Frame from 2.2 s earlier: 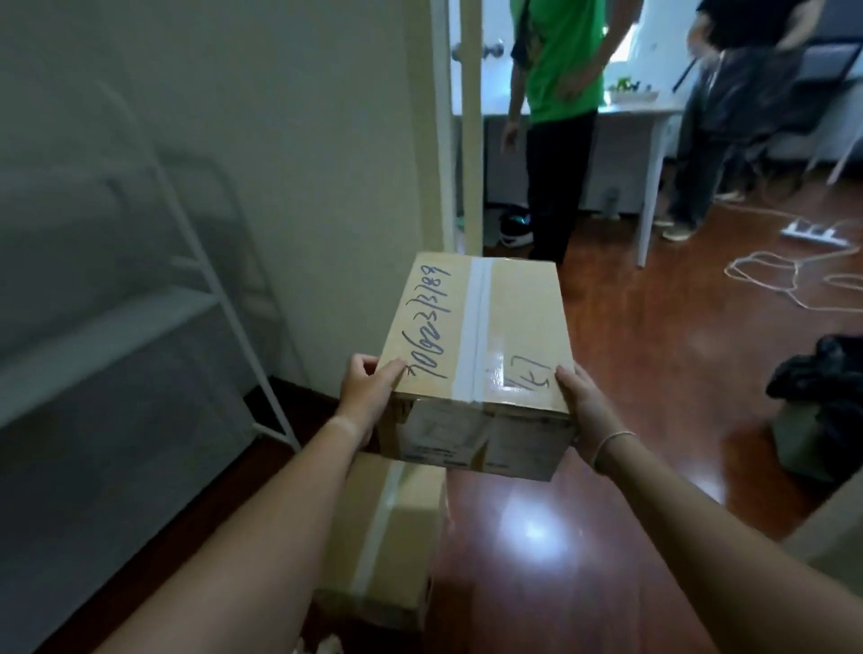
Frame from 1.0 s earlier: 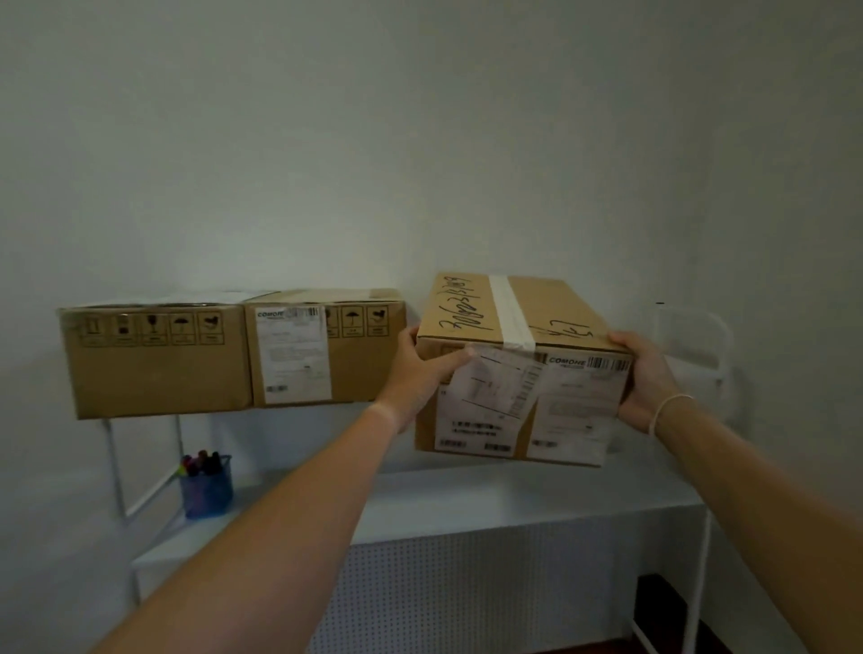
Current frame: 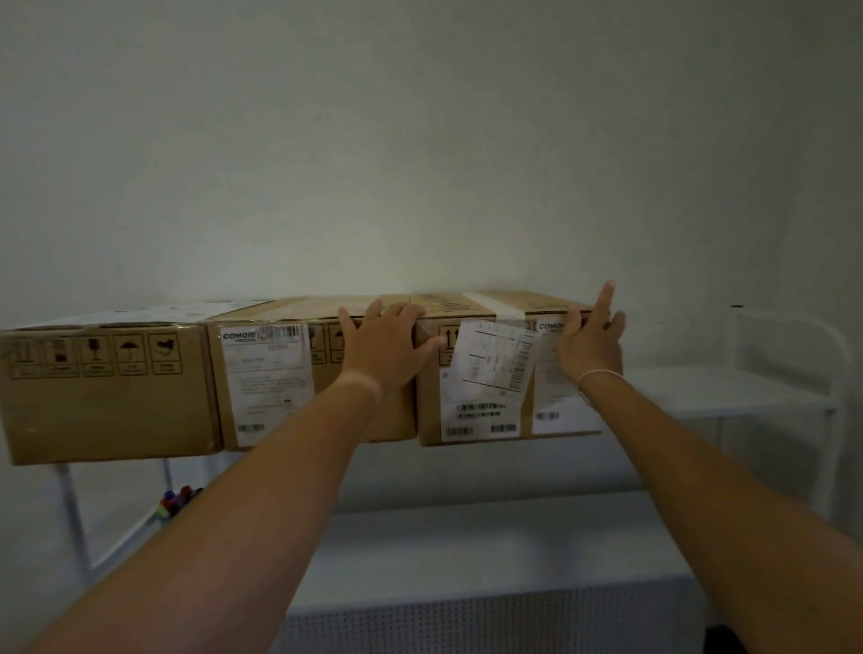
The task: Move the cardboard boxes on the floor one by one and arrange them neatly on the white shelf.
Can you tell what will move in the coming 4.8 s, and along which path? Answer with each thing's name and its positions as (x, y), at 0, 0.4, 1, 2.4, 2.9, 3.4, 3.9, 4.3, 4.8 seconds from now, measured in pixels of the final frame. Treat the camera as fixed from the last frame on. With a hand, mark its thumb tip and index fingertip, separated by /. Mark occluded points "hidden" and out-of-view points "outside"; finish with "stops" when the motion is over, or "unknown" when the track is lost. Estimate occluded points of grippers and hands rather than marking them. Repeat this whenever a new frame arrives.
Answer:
left hand: (444, 335)/(424, 308) (444, 330)/(421, 310) (645, 505)/(616, 457) outside outside outside outside outside outside
right hand: (575, 305)/(612, 282) (567, 306)/(602, 282) (847, 552)/outside outside outside outside outside outside outside

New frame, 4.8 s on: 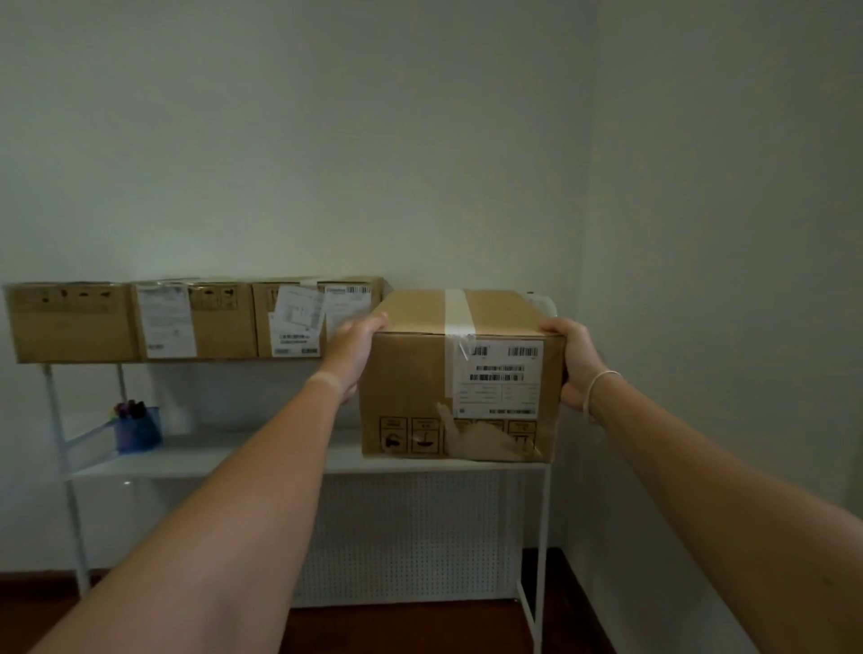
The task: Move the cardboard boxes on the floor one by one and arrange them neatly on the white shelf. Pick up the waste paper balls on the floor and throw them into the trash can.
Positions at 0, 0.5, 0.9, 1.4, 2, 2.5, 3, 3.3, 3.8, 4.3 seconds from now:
plain-topped cardboard box with white tape: (461, 373) (461, 332) (446, 328) (428, 319) (429, 316) (430, 323) (430, 323) (430, 323) hidden hidden
left hand: (387, 313)/(392, 328) (407, 283)/(411, 295) (420, 292)/(394, 278) (397, 297)/(380, 280) (383, 314)/(373, 283) (343, 387)/(337, 360) (292, 470)/(293, 439) (267, 533)/(274, 499) outside/(292, 647) outside
right hand: (539, 323)/(526, 345) (523, 287)/(515, 303) (509, 270)/(495, 289) (462, 277)/(483, 266) (460, 293)/(489, 279) (430, 371)/(457, 359) (362, 466)/(396, 448) (330, 533)/(370, 513) outside outside

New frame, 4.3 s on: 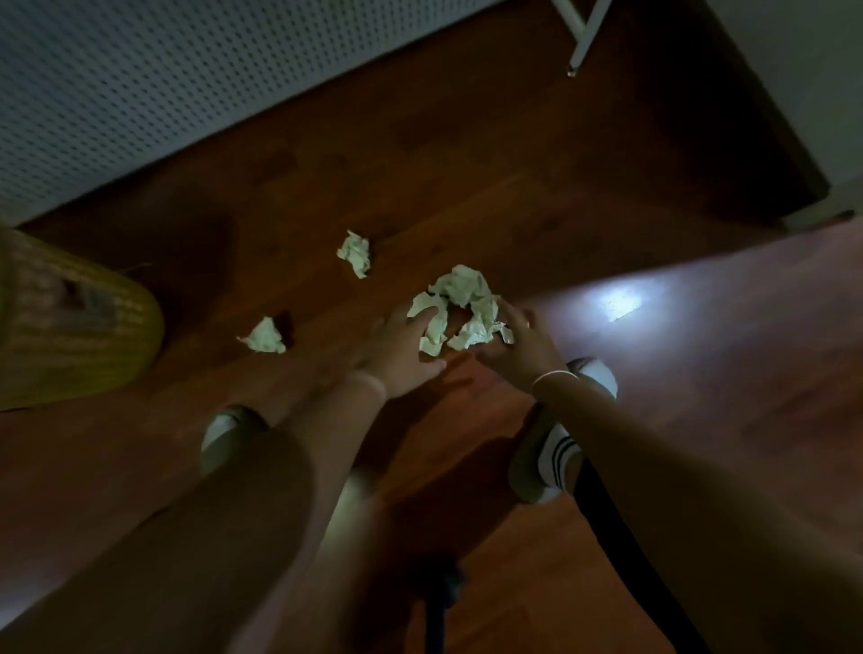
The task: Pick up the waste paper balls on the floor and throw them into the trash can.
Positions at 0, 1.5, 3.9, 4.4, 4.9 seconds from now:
bunch of crumpled paper balls: (460, 310) (311, 194) hidden hidden outside
crumpled paper ball: (264, 336) (264, 336) (444, 322) (438, 322) (297, 226)
crumpled paper ball: (355, 252) (355, 252) (355, 252) (256, 208) (77, 129)
left hand: (445, 358)/(434, 302) (203, 162)/(212, 103) unknown
right hand: (469, 351)/(496, 299) (329, 204)/(346, 161) (437, 296)/(440, 290) (425, 293)/(428, 287) (227, 198)/(230, 170)

